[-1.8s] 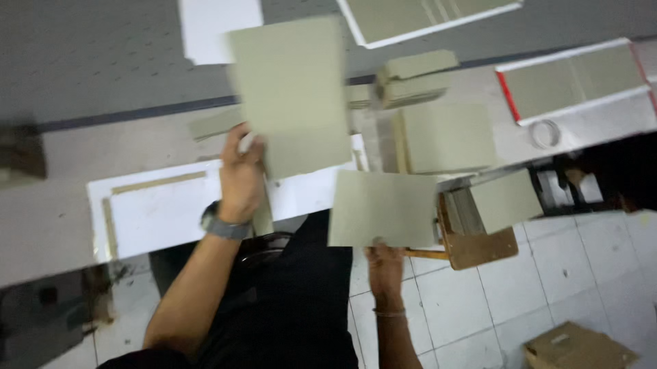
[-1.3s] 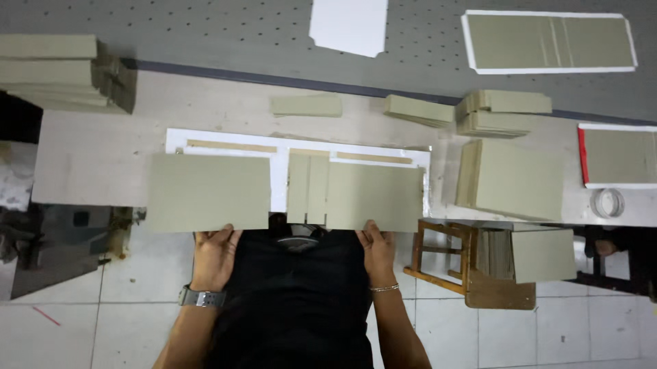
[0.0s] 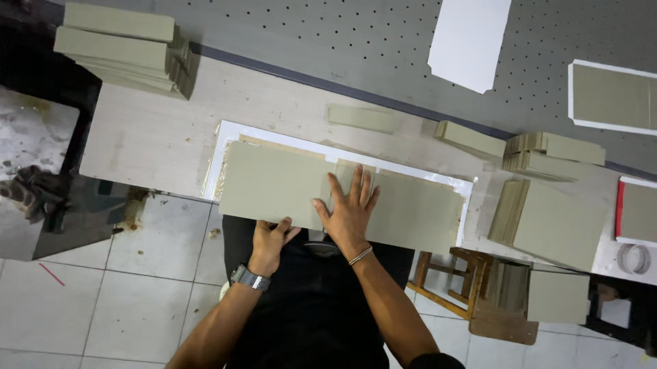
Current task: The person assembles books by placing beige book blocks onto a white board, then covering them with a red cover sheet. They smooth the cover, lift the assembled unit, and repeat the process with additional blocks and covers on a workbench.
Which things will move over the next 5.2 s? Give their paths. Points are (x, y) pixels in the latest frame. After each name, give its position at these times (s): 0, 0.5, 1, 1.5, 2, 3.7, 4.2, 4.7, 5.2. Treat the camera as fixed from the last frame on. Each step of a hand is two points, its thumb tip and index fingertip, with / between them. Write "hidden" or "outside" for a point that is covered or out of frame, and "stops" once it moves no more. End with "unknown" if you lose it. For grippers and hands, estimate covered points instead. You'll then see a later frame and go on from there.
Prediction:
red cover sheet with white back: (469, 40) (469, 40) (469, 40) (469, 40) (544, 34) (415, 228) (346, 215) (343, 211) (345, 208)
left hand: (290, 218)/(281, 213) (294, 218)/(281, 227) (317, 173)/(315, 164) (323, 164)/(320, 149) (325, 165)/(320, 146) (268, 168)/(256, 157) (225, 166)/(238, 149) (222, 166)/(236, 146) (219, 163)/(234, 146)
right hand: (314, 201)/(331, 175) (323, 200)/(344, 173) (378, 205)/(394, 185) (463, 118)/(507, 98) (491, 89)/(534, 67) (577, 249)/(589, 252) (487, 231)/(487, 217) (479, 227)/(480, 214) (462, 218)/(464, 206)

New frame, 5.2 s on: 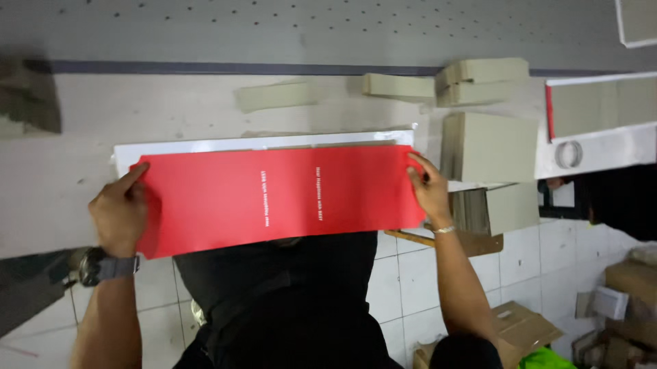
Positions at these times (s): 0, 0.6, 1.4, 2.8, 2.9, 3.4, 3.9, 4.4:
large beige cardboard panel: hidden hidden hidden hidden hidden hidden (238, 153) outside
large beige cardboard panel: hidden hidden hidden hidden hidden hidden (473, 147) outside
narrow beige spine strip: hidden hidden hidden hidden hidden hidden (351, 143) outside
narrow beige spine strip: hidden hidden hidden hidden hidden hidden (388, 142) outside
red cover sheet with white back: (287, 198) (292, 191) (287, 189) (287, 189) (287, 189) (288, 193) (359, 142) outside
left hand: (135, 188)/(145, 164) (134, 185)/(143, 162) (196, 177)/(148, 161) (197, 177)/(162, 152) (203, 192)/(164, 163) (156, 243)/(158, 218) (119, 116)/(103, 87) (302, 36)/(284, 4)
right hand: (410, 168)/(410, 155) (404, 161)/(406, 144) (235, 191)/(253, 153) (249, 189)/(273, 149) (270, 196)/(292, 159) (397, 203)/(402, 189) (523, 114)/(550, 92) (563, 62)/(592, 45)

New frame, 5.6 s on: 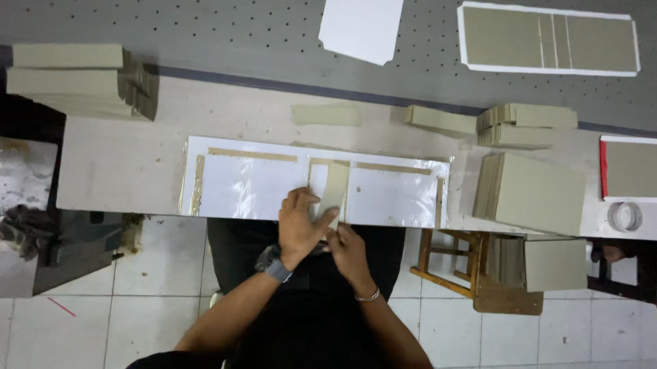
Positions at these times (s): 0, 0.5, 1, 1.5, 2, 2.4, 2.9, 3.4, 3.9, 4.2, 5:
narrow beige spine strip: (335, 193) (334, 216) (335, 208) (335, 206) (337, 200) stops
large beige cardboard panel: (541, 192) (541, 192) (541, 192) (541, 192) (541, 192) (541, 192) (540, 200) outside (500, 275) (412, 224) (393, 200)
large beige cardboard panel: hidden hidden hidden hidden hidden hidden hidden (536, 196) (529, 198) (359, 153) (250, 194)
left hand: (333, 208)/(315, 198) (324, 224)/(321, 188) (324, 219)/(317, 183) (324, 219)/(318, 181) (323, 204)/(316, 181) (366, 178)/(366, 162) (473, 199)/(485, 181) (505, 220)/(518, 199) (499, 186)/(511, 166) (295, 165)/(334, 158) (215, 221)/(240, 212)
right hand: (327, 231)/(326, 231) (339, 229)/(332, 241) (343, 224)/(334, 238) (340, 219)/(332, 236) (340, 211)/(338, 226) (419, 239)/(416, 242) (534, 231)/(538, 210) (604, 327)/(606, 330) (477, 300)/(478, 306) (405, 258)/(407, 270) (391, 229)/(391, 238)

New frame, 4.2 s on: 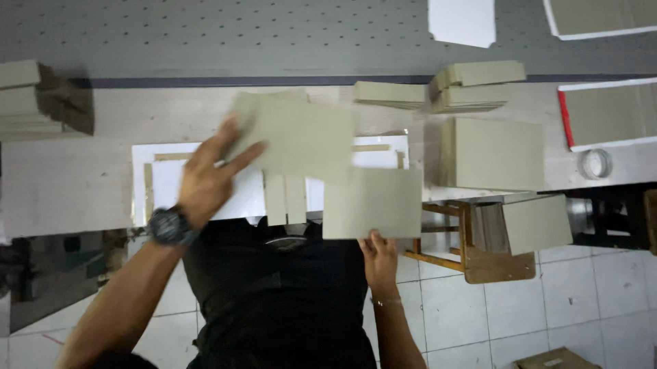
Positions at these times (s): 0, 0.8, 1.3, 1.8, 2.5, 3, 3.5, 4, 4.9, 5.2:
large beige cardboard panel: (373, 203) (352, 183) stops
large beige cardboard panel: (293, 136) (201, 197) (204, 195) stops
left hand: (229, 158)/(266, 145) (169, 229)/(193, 216) (175, 227)/(195, 211) (177, 229)/(198, 211) (254, 181)/(254, 162) (299, 184)/(294, 162) (277, 166)/(274, 152) (229, 182)/(218, 165) (259, 189)/(252, 159) (251, 179)/(242, 158)
right hand: (371, 239)/(375, 251) (355, 212)/(360, 222) (244, 203)/(250, 174) (242, 201)/(251, 171) (322, 181)/(329, 160) (328, 183)/(335, 159) (349, 189)/(366, 165) (331, 191)/(342, 167) (324, 189)/(340, 162) (314, 182)/(326, 156)

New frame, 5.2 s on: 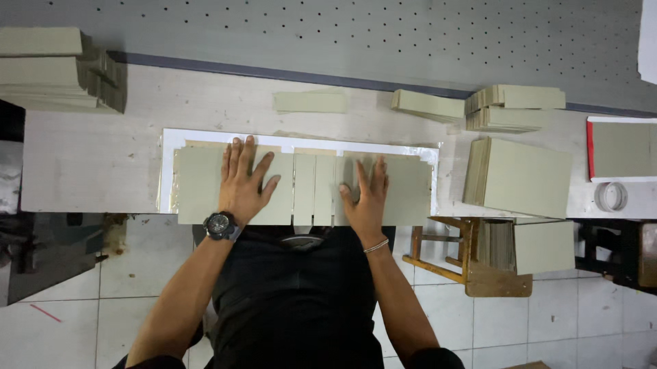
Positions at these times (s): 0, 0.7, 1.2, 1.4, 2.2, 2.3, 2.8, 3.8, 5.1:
left hand: (279, 175)/(273, 153) (328, 193)/(326, 161) (294, 162)/(293, 152) (246, 156)/(241, 149) (252, 151)/(232, 133) (252, 156)/(232, 136) (242, 152)/(224, 131) (245, 156)/(223, 134) (292, 120)/(273, 116)
right hand: (342, 185)/(358, 160) (348, 180)/(357, 162) (353, 180)/(362, 162) (358, 181)/(369, 164) (285, 115)/(303, 82) (254, 99)/(265, 62) (121, 37)/outside (105, 36)/outside unknown

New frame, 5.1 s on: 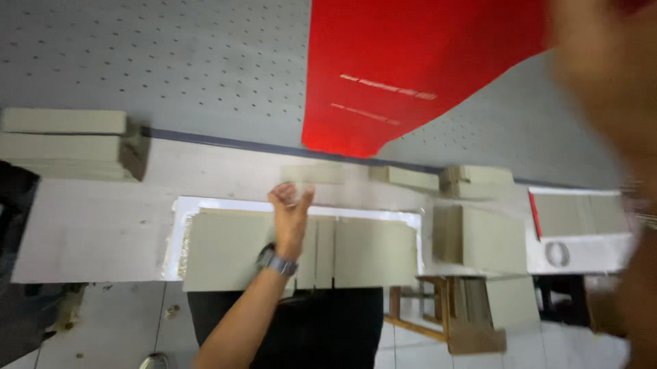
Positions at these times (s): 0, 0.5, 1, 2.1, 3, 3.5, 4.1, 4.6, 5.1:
red cover sheet with white back: hidden (539, 178) (403, 189) (321, 260) (310, 256) (311, 254) (316, 251) stops
left hand: (310, 190)/(288, 185) (354, 152)/(335, 126) unknown

